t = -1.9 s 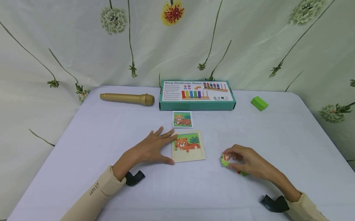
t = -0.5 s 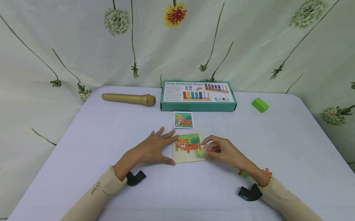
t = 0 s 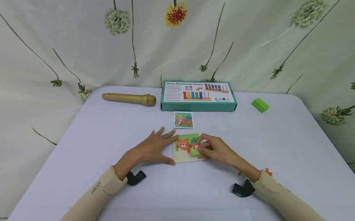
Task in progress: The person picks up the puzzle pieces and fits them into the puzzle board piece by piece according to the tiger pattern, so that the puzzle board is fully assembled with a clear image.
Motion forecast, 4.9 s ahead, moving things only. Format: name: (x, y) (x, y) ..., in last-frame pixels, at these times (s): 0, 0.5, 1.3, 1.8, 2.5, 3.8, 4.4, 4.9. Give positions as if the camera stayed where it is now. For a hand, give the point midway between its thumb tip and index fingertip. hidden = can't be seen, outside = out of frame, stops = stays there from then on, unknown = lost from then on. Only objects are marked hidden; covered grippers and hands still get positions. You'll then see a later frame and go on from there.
tiger puzzle corner piece with front paws: (195, 149) (188, 151) (181, 152) stops
right hand: (189, 148) (182, 149) (174, 149) (174, 150) (174, 151) (174, 152) (180, 157) (198, 157)

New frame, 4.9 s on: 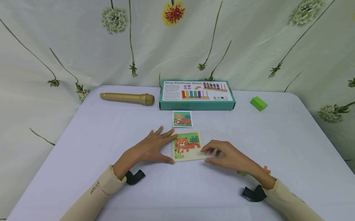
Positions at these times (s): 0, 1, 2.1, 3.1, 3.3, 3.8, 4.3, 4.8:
tiger puzzle edge piece with belly: (243, 173) (243, 173) (244, 169) (243, 166) (243, 165) (242, 163) (242, 160) (240, 155)
right hand: (197, 156) (236, 163) (238, 167) (236, 167) (236, 165) (237, 164) (237, 159) (235, 153)

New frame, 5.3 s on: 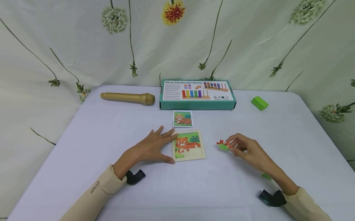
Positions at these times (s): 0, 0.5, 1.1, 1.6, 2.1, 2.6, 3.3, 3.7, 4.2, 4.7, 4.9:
tiger puzzle edge piece with belly: (224, 145) (212, 145) (201, 149) (192, 150) (189, 152) stops
right hand: (221, 147) (210, 146) (198, 147) (188, 149) (185, 151) (185, 151) (186, 151) stops

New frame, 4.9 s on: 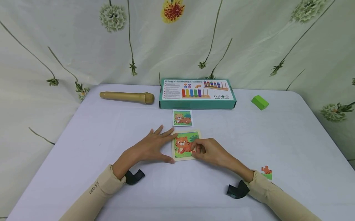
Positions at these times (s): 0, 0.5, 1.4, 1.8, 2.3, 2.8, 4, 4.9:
right hand: (186, 153) (186, 153) (188, 157) (197, 160) (211, 161) (229, 159) (257, 168) (257, 171)

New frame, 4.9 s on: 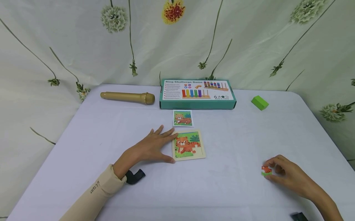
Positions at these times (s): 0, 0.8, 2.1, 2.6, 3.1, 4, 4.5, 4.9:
tiger puzzle corner piece with hind leg: (267, 171) (262, 166) (260, 171) (258, 168) (252, 160) (242, 155) stops
right hand: (257, 171) (255, 166) (252, 170) (250, 167) (245, 159) (236, 154) stops

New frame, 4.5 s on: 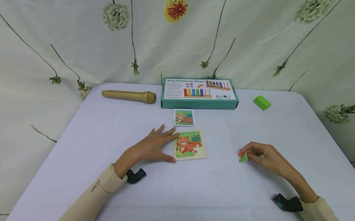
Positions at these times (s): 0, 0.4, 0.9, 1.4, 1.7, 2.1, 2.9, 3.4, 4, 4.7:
tiger puzzle corner piece with hind leg: (243, 156) (242, 155) (236, 149) (227, 147) (220, 146) (210, 146) (199, 148) (198, 149) (197, 149) hidden
right hand: (236, 154) (237, 154) (231, 150) (222, 146) (215, 144) (205, 144) (196, 147) stops

